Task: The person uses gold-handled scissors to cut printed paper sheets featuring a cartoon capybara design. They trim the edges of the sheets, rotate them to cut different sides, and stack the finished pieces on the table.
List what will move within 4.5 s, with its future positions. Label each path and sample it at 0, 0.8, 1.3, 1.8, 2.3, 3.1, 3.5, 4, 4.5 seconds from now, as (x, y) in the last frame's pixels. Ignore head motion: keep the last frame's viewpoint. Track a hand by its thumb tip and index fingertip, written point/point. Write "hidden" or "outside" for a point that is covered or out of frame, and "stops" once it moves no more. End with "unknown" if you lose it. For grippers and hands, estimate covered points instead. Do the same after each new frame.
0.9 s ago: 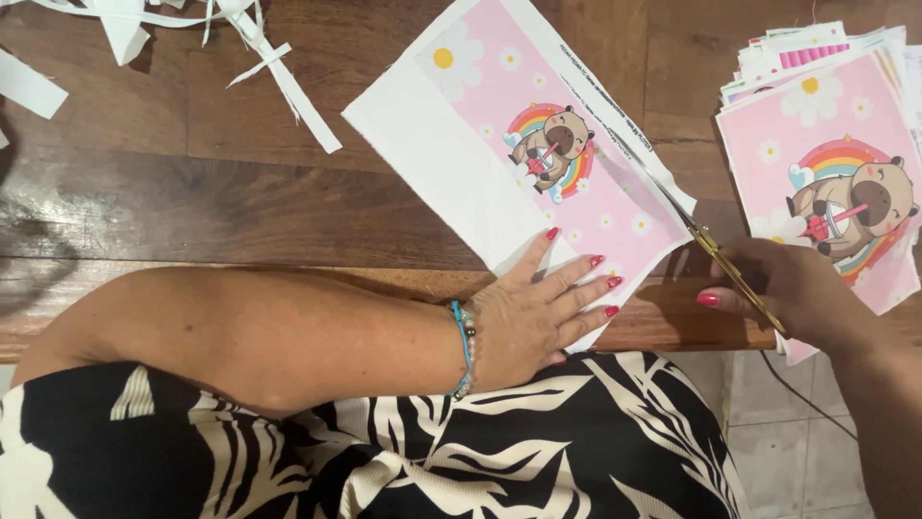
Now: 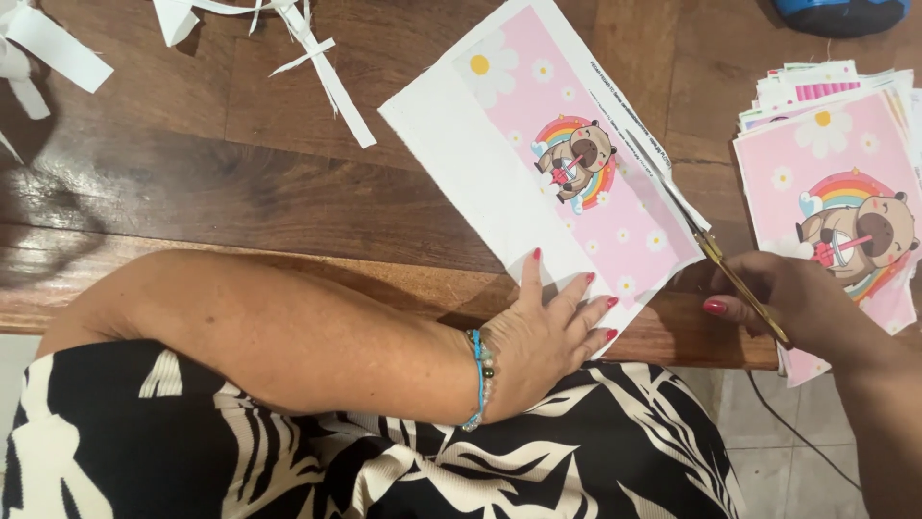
gold-handled scissors: (702, 239) (690, 222) (685, 211) (680, 200) (677, 193) (666, 170) (662, 162) (656, 155) (651, 150)
right hand: (707, 307)/(724, 303) (693, 291)/(714, 286) (689, 279)/(695, 263) (687, 268)/(687, 247) (684, 254)/(683, 240) (674, 236)/(694, 239) (668, 227)/(675, 214) (661, 220)/(674, 212) (653, 212)/(669, 204)

